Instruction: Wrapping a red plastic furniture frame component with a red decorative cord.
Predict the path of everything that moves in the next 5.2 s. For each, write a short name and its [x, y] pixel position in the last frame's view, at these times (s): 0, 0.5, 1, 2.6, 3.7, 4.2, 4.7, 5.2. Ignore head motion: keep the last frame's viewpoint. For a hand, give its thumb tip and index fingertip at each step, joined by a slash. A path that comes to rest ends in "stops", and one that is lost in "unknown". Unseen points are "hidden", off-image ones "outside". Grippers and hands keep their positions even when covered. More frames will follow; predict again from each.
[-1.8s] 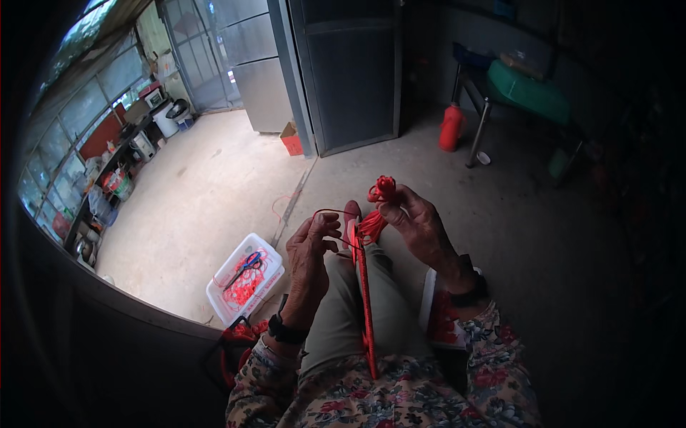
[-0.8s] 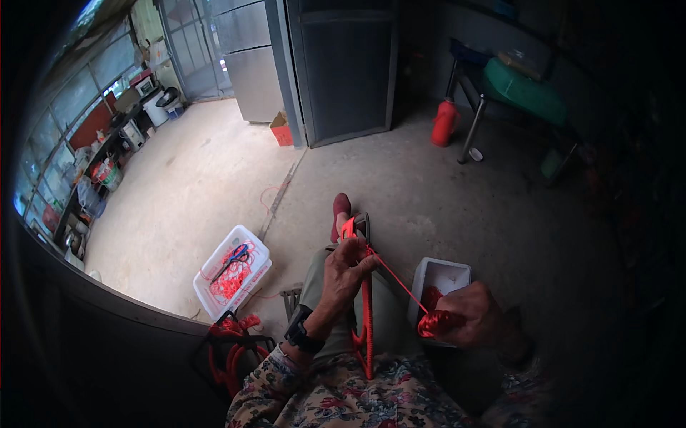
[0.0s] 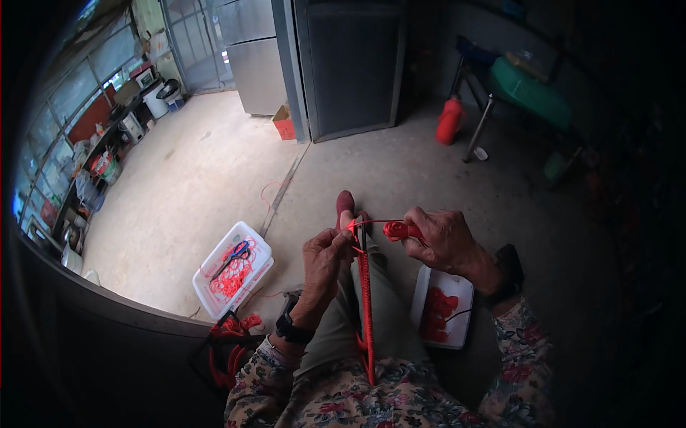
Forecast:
bundle of red cord: [401, 230] [365, 231] [392, 217] [418, 231] [395, 249] [385, 236] [324, 184] [353, 239]
left hand: [352, 231]/[357, 238] [350, 229]/[349, 230] [355, 218]/[355, 217] [380, 260]/[383, 248] [376, 237]/[376, 229] [380, 240]/[378, 232] [323, 196]/[321, 183] [352, 232]/[352, 229]
right hand: [410, 236]/[417, 216] [374, 239]/[373, 226] [400, 217]/[393, 213] [397, 230]/[398, 231] [389, 254]/[387, 245] [385, 247]/[384, 232] [372, 222]/[378, 183] [385, 229]/[382, 216]

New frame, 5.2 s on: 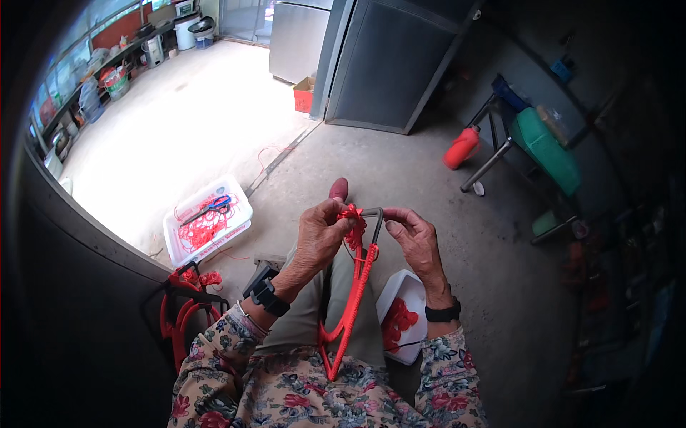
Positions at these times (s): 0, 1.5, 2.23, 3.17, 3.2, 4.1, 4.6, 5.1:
bundle of red cord: [353, 225] [503, 293] [386, 203] [530, 231] [529, 241] [404, 295] [413, 240] [364, 227]
left hand: [354, 217]/[355, 214] [387, 246]/[386, 258] [373, 212]/[374, 207] [383, 253]/[385, 253] [384, 254]/[385, 254] [392, 266]/[385, 257] [372, 220]/[372, 223] [367, 225]/[361, 223]
right hand: [388, 225]/[387, 211] [506, 292]/[500, 294] [382, 204]/[383, 193] [534, 226]/[516, 245] [537, 240]/[518, 261] [378, 312]/[377, 302] [413, 243]/[420, 229] [378, 236]/[379, 229]

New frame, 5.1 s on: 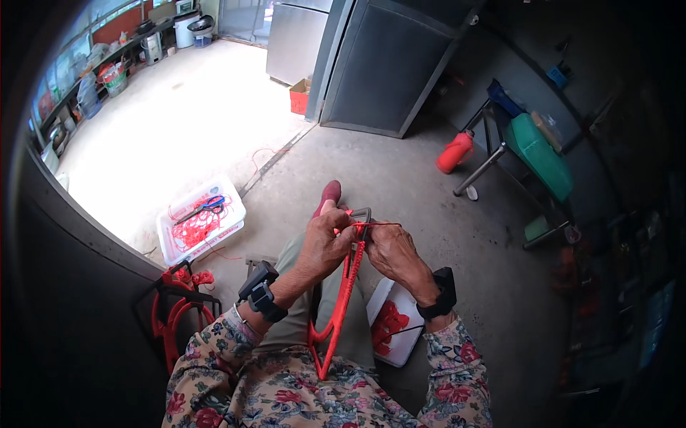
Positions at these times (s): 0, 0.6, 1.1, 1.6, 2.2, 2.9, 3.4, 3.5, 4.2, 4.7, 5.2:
bundle of red cord: [355, 230] [361, 230] [469, 228] [469, 317] [484, 304] [360, 203] [353, 215] [357, 223] [522, 213] [475, 287] [339, 334]
left hand: [357, 229]/[352, 226] [355, 219]/[355, 219] [353, 231]/[364, 236] [357, 232]/[368, 241] [354, 245]/[358, 249] [354, 208]/[350, 197] [358, 232]/[361, 232] [362, 236]/[367, 236] [366, 254]/[369, 251] [370, 259]/[373, 237] [374, 266]/[371, 255]
right hand: [369, 240]/[369, 233] [361, 237]/[357, 216] [484, 217]/[461, 213] [471, 318]/[458, 315] [486, 312]/[476, 305] [368, 203]/[358, 195] [390, 235]/[381, 221] [384, 242]/[377, 226] [531, 207]/[518, 233] [429, 298]/[433, 304] [305, 352]/[303, 341]

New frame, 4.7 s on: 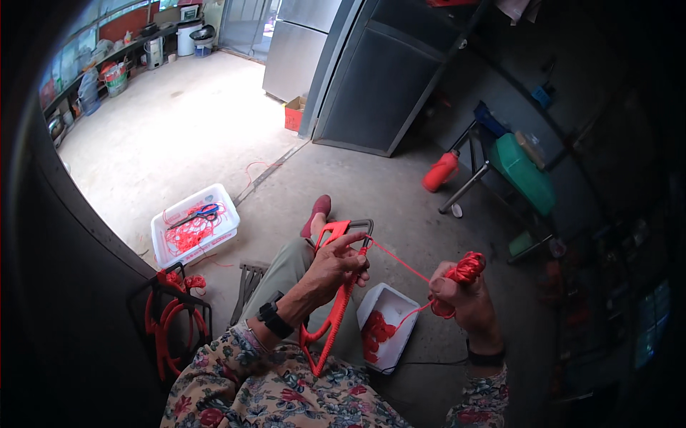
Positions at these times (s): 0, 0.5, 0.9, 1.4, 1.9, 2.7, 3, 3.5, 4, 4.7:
bundle of red cord: [462, 275] [339, 320] [405, 291] [379, 255] [350, 230] [470, 222] [459, 265] [446, 295] [370, 202] [365, 233]
left hand: [364, 258]/[366, 239] [367, 265]/[363, 256] [357, 238]/[354, 230] [343, 218]/[349, 226] [345, 225]/[343, 227] [347, 224]/[355, 235] [353, 223]/[366, 235] [355, 241]/[362, 247] [350, 209]/[345, 198] [352, 229]/[357, 228]
right hand: [421, 286]/[424, 293] [306, 338]/[304, 328] [362, 295]/[370, 287] [385, 258]/[386, 243] [356, 245]/[358, 227] [474, 217]/[457, 225] [457, 273]/[452, 273] [437, 304]/[437, 303] [387, 205]/[384, 190] [370, 239]/[372, 228]

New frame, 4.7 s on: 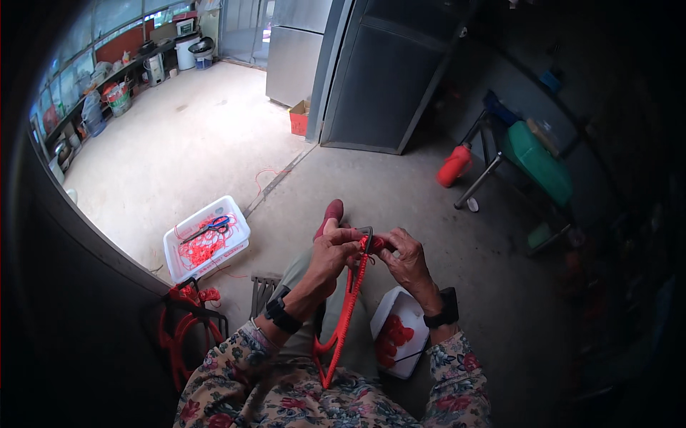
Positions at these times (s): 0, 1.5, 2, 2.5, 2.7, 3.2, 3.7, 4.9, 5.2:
bundle of red cord: [372, 244] [366, 331] [428, 256] [388, 255] [360, 245] [344, 231] [379, 234] [462, 291] [449, 253]
left hand: [358, 241]/[363, 239] [362, 254]/[372, 257] [368, 260]/[368, 243] [364, 237]/[364, 244] [359, 243]/[356, 242] [343, 233]/[341, 234] [352, 235]/[351, 241] [371, 243]/[383, 250] [373, 256]/[379, 264]
right hand: [377, 249]/[379, 238] [356, 342]/[355, 328] [411, 274]/[414, 262] [401, 260]/[402, 251] [374, 254]/[373, 249] [368, 240]/[369, 229] [391, 232]/[379, 230] [476, 299]/[463, 304] unknown

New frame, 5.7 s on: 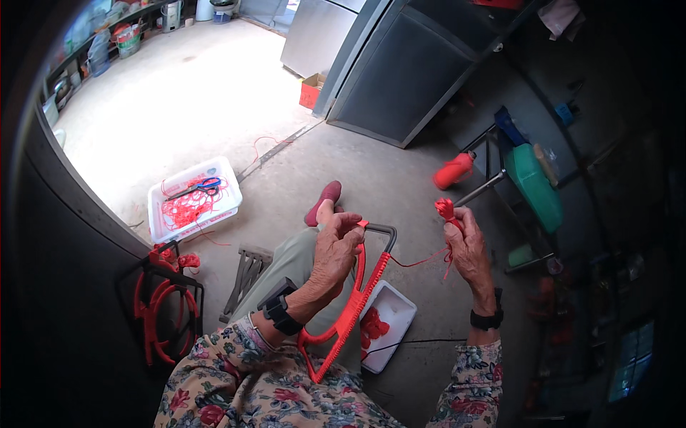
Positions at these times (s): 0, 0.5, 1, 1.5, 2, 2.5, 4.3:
bundle of red cord: [448, 215] [376, 223] [390, 237] [495, 261] [416, 274] [381, 299] [366, 232]
left hand: [364, 229]/[362, 220] [369, 224]/[366, 228] [377, 236]/[380, 240] [383, 256]/[388, 257] [393, 269]/[399, 266] [382, 246]/[391, 254] [371, 230]/[369, 235]
right hand: [453, 222]/[449, 220] [406, 232]/[409, 216] [390, 245]/[395, 234] [503, 255]/[488, 268] [402, 279]/[396, 280] [368, 306]/[370, 292] [371, 248]/[378, 234]

